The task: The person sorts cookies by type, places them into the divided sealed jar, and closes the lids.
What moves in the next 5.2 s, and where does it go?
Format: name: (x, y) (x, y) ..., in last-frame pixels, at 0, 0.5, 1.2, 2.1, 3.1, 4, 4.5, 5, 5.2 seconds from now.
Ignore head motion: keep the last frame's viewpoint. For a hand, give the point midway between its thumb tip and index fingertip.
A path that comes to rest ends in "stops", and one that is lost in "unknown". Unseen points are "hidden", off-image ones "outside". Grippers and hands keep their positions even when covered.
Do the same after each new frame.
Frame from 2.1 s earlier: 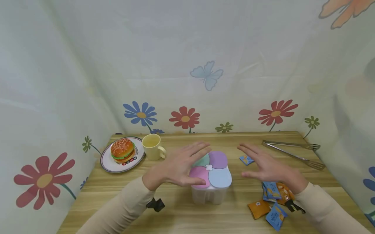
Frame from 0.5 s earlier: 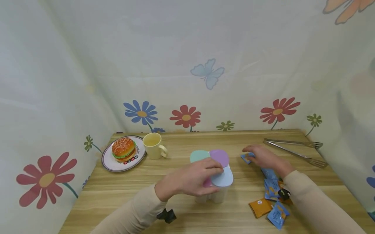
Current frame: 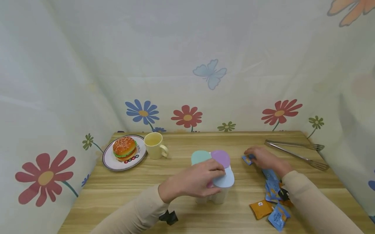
light blue jar lid: (224, 178) (224, 178) (225, 178) (225, 176) (223, 171) (222, 166) (219, 163) stops
blue cookie packet: (248, 159) (249, 159) (251, 159) (251, 158) (246, 159) (242, 163) (238, 165) (233, 167) (231, 167)
left hand: (218, 182) (220, 182) (218, 181) (218, 179) (217, 174) (214, 170) (211, 168) stops
right hand: (243, 155) (243, 158) (245, 160) (244, 157) (242, 156) (240, 160) (237, 163) (231, 164) (230, 165)

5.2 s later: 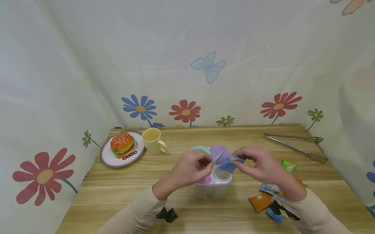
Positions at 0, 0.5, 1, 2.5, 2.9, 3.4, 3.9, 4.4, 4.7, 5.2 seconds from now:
blue cookie packet: (230, 164) (225, 166) (223, 169) (221, 173) hidden hidden hidden hidden hidden hidden
right hand: (229, 161) (225, 163) (222, 164) (221, 173) (220, 175) (225, 167) (234, 160) (241, 160) (244, 160) (249, 163)

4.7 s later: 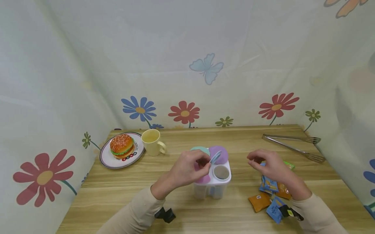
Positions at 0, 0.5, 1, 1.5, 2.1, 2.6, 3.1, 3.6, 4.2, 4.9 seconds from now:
blue cookie packet: (270, 185) (270, 185) (270, 185) (270, 185) (270, 185) (271, 184) (271, 184) (270, 184) (269, 181) (267, 174)
right hand: (243, 160) (248, 163) (254, 165) (256, 168) (258, 173) (259, 177) (259, 178) (258, 179) (259, 174) (258, 167)

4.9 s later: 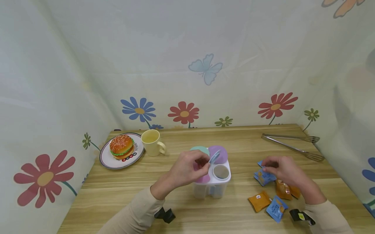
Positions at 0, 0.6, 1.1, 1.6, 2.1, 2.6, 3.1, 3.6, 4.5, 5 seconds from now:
blue cookie packet: (265, 173) (259, 169) (255, 166) (252, 165) (247, 163) (243, 163) (236, 161) (231, 162) (225, 166) (223, 169)
right hand: (257, 167) (253, 162) (252, 160) (250, 157) (246, 156) (241, 156) (235, 156) (229, 156) (222, 159) (220, 162)

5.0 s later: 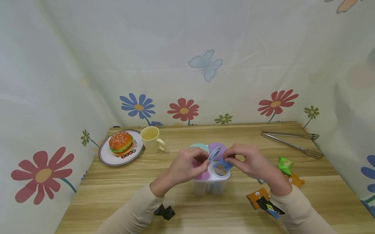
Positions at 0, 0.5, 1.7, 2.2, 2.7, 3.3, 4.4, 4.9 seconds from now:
right hand: (220, 160) (219, 160) (216, 164) (218, 164) (223, 161) (231, 157) (239, 159) (244, 162)

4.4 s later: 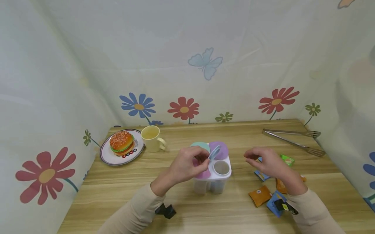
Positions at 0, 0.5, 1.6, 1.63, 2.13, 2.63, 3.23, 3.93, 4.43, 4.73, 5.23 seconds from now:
blue cookie packet: (263, 175) (263, 175) (263, 175) (263, 175) (263, 174) (263, 175) (263, 175) (260, 172) (257, 170) (256, 169) (253, 165)
right hand: (240, 157) (245, 160) (251, 167) (251, 168) (253, 172) (252, 172) (253, 171) (254, 168) (253, 166) (251, 165) (249, 161)

